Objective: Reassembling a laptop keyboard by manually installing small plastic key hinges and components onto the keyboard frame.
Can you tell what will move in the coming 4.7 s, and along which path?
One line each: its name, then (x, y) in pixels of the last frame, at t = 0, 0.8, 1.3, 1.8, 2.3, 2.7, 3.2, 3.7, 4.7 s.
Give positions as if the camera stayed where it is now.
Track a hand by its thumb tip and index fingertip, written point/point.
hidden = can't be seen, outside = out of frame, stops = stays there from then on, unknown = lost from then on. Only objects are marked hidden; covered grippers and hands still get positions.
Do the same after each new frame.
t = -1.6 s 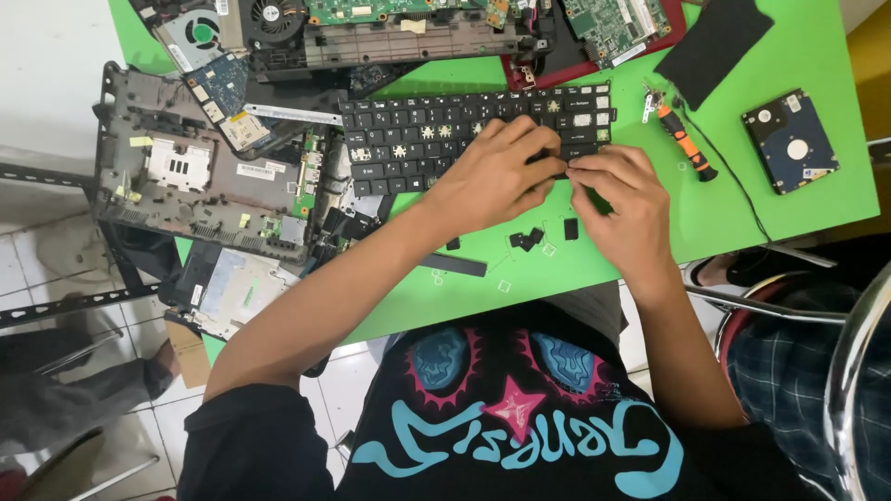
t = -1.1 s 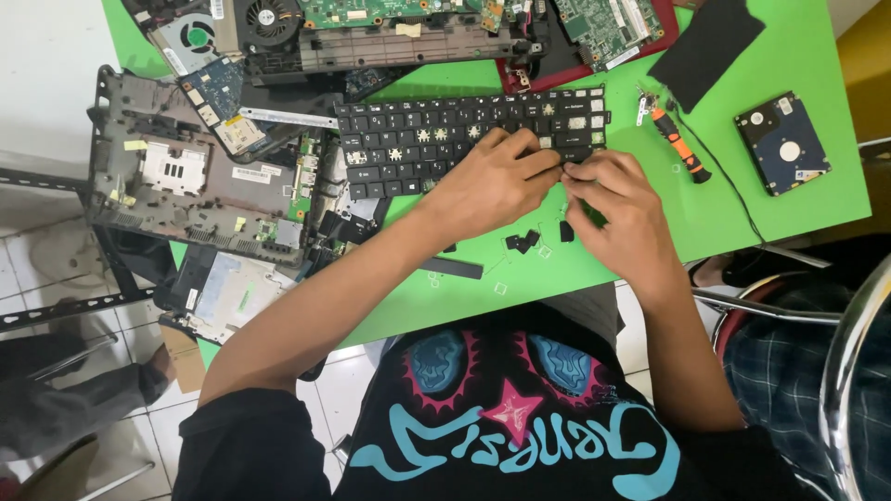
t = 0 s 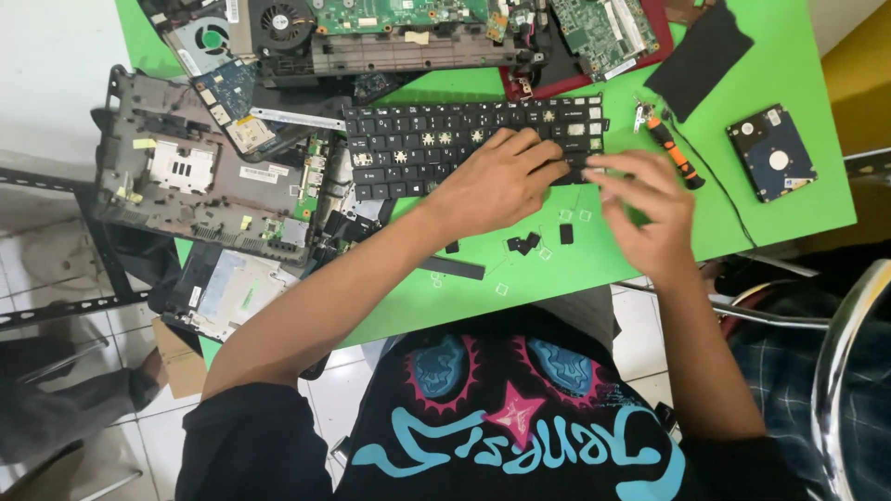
black square keycap: (578, 163) (605, 184) (609, 202) (600, 207) (615, 186) (602, 173) stops
right hand: (612, 188)/(588, 178) (601, 190)/(610, 179) (607, 209)/(607, 199) (603, 217)/(599, 198) (622, 189)/(620, 179) (615, 175)/(609, 165) (606, 170)/(604, 165) (610, 175)/(602, 167) (599, 192)/(595, 183)

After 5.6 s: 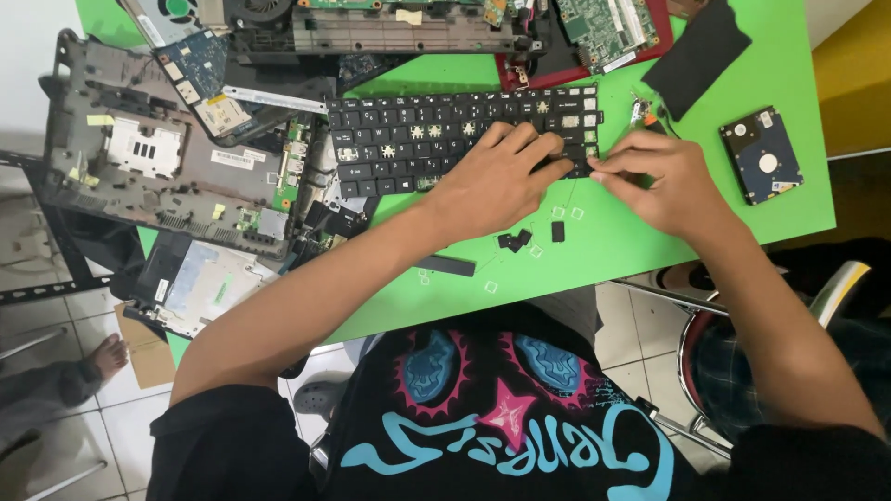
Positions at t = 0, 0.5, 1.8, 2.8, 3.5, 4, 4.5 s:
black laptop keyboard: (464, 141) (464, 141) (464, 141) (464, 141) (466, 142) (474, 114) (462, 109)
black square keycap: (592, 167) (589, 167) (588, 168) (590, 169) (614, 172) (605, 175) (605, 175)
black square keycap: hidden hidden hidden hidden hidden (490, 213) (510, 210)
left hand: (545, 181)/(561, 167) (544, 183)/(561, 166) (541, 182)/(555, 170) (546, 188)/(559, 164) (506, 186)/(529, 128) (515, 159)/(532, 89) (509, 155)/(517, 89)
right hand: (597, 174)/(594, 174) (604, 197)/(592, 182) (594, 179)/(590, 172) (602, 193)/(598, 188) (623, 193)/(614, 172) (495, 227)/(501, 196) (513, 216)/(510, 211)

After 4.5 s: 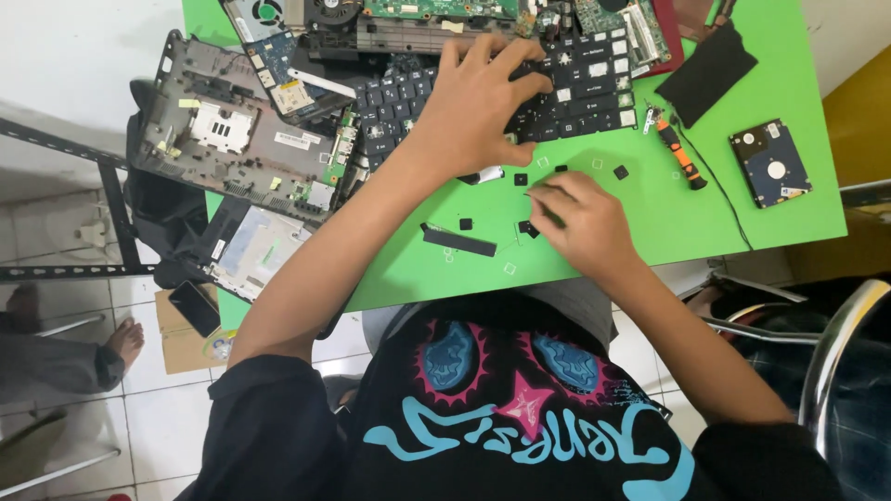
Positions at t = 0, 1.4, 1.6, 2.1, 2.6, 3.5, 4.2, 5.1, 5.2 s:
small narrow black keycap: hidden (552, 198) (558, 196) (569, 184) (580, 179) stops
small black arrow keycap: hidden hidden hidden hidden hidden (538, 182) (630, 142) (603, 139) (602, 139)
left hand: (533, 144)/(543, 85) (532, 157)/(538, 110) stops
right hand: (534, 201)/(531, 195) (561, 207)/(553, 197) (560, 194)/(560, 193) (571, 183)/(565, 173) (493, 231)/(483, 211) (539, 191)/(539, 175) (632, 147)/(637, 135) (601, 144)/(608, 130) (602, 143)/(606, 132)

